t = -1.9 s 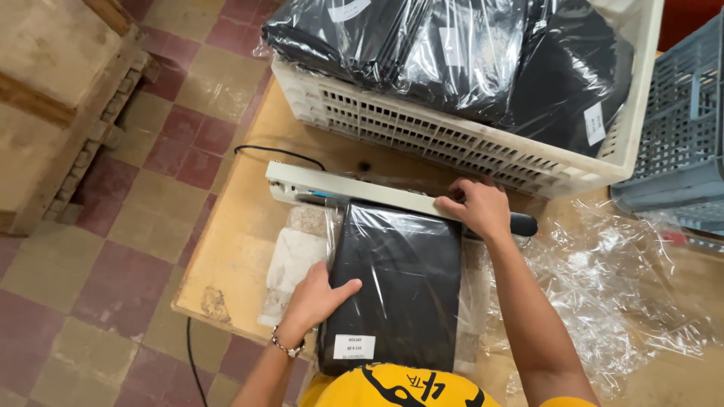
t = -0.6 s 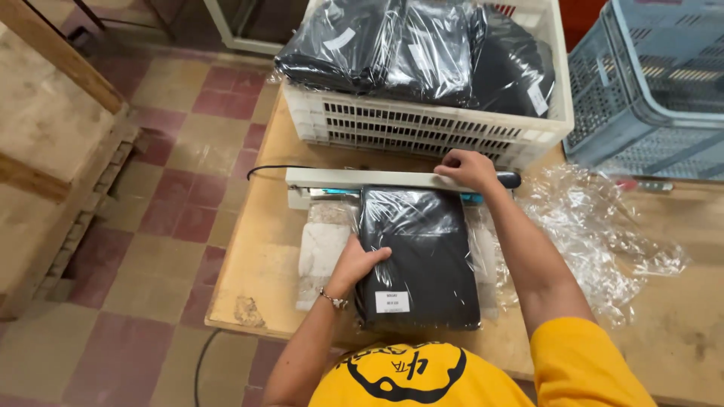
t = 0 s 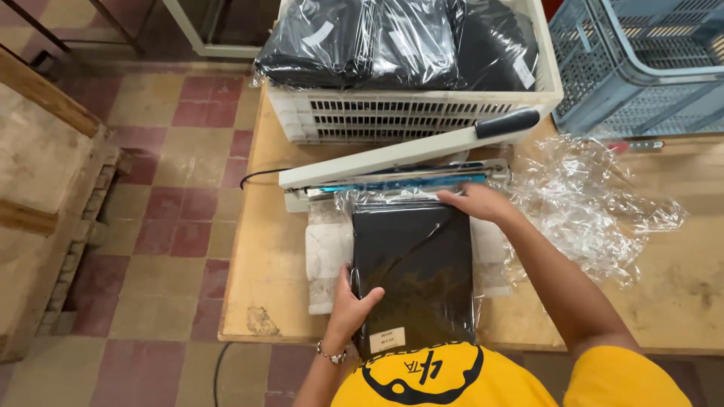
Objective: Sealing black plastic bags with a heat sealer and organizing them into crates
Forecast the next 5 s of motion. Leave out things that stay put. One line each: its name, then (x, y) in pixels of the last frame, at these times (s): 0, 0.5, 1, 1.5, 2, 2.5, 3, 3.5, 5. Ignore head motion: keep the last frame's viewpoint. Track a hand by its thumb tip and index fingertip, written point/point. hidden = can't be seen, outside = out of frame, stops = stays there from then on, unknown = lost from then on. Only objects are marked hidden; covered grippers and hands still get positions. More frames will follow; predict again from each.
pack of black bags in clear wrap: (413, 277) (417, 284) (419, 287) (415, 282) (414, 283) (431, 273) (474, 35) (438, 42) (415, 50)
bunch of clear plastic scraps: (583, 209) (583, 209) (583, 209) (583, 209) (583, 209) (583, 209) (583, 209) (583, 209) (596, 226)
left hand: (381, 287)/(357, 262) (384, 297)/(364, 265) (387, 302)/(363, 270) (388, 300)/(369, 270) (387, 300)/(367, 271) (411, 309)/(378, 284) outside (439, 49)/(414, 55) (522, 267)/(546, 250)
right hand: (436, 194)/(459, 193) (340, 187)/(358, 192) (354, 159)/(356, 169) (477, 151)/(493, 172) (553, 179)/(544, 178) (479, 305)/(491, 263) (548, 67)/(580, 0) (489, 61)/(496, 35) (596, 274)/(633, 269)

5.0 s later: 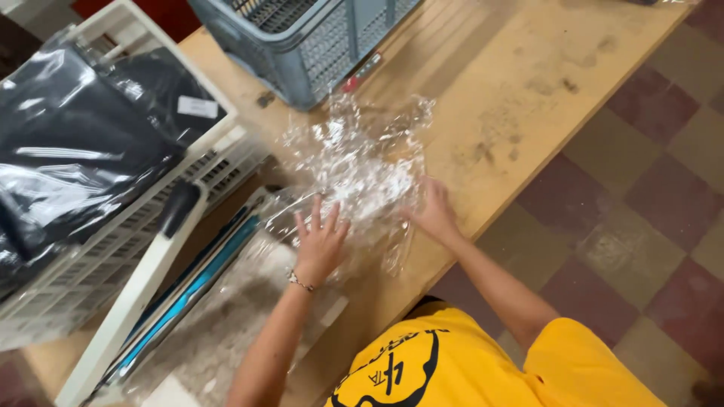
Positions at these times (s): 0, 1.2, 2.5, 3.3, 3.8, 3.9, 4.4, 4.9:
bunch of clear plastic scraps: (356, 181) (393, 169) (371, 160) (371, 196) (358, 230) (357, 230) (344, 204) (318, 192)
left hand: (343, 251)/(346, 225) (408, 187)/(398, 190) (359, 164)/(361, 128) (372, 199)/(368, 193) (347, 232)/(326, 220) (355, 238)/(329, 211) (358, 204)/(341, 199) (323, 255)/(280, 253)
right hand: (395, 210)/(421, 177) (394, 183)/(392, 150) (369, 170)/(373, 165) (384, 235)/(372, 203) (369, 226)/(369, 220) (366, 235)/(359, 223) (364, 219)/(368, 204) (306, 210)/(333, 211)

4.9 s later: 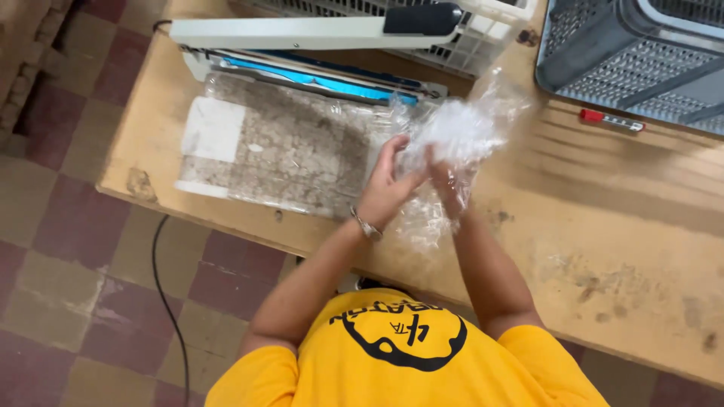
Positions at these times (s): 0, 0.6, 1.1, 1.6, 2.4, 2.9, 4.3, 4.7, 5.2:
bunch of clear plastic scraps: (456, 136) (506, 233) (536, 276) (494, 180) (120, 91) (157, 123) (262, 138) (251, 127) (251, 127)
black trash bag: hidden hidden hidden hidden (258, 113) (258, 113) (245, 104) (214, 107) (226, 118)
left hand: (428, 176)/(405, 134) (443, 239)/(477, 207) (476, 218)/(479, 215) (313, 229)/(320, 219) (82, 173)/(87, 173) (124, 135)/(128, 139) (185, 90)/(181, 96) (151, 89)/(150, 96) (88, 21)/(90, 28)
right hand: (431, 135)/(438, 161) (487, 240)/(485, 231) (509, 255)/(505, 251) (457, 187)/(459, 188) (102, 114)/(114, 115) (141, 122)/(155, 143) (245, 142)/(261, 146) (218, 116)/(241, 133) (149, 38)/(152, 43)

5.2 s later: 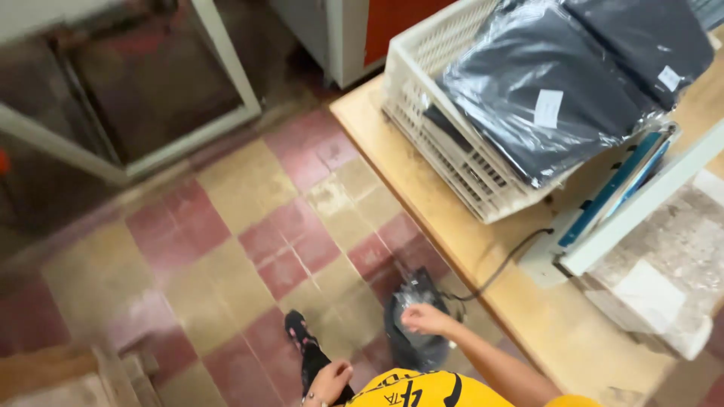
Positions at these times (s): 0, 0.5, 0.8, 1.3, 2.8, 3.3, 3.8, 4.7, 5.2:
pack of black bags in clear wrap: (543, 96) (543, 96) (543, 96) (543, 96) (602, 83) (617, 43) (561, 73) (266, 153) (224, 300)
white plastic crate: (526, 107) (526, 107) (521, 101) (539, 90) (521, 95) (554, 37) (490, 88) (242, 86) (207, 231)
left hand: (352, 366)/(352, 370) (231, 216)/(237, 219) (273, 118)/(278, 124) (339, 5)/(336, 12) (653, 43)/(620, 50) unknown
right hand: (401, 319)/(401, 321) (457, 154)/(466, 151) (490, 140)/(484, 146) (476, 149)/(486, 150) (469, 160)/(453, 166) (478, 83)/(460, 102) (379, 121)/(378, 116) unknown

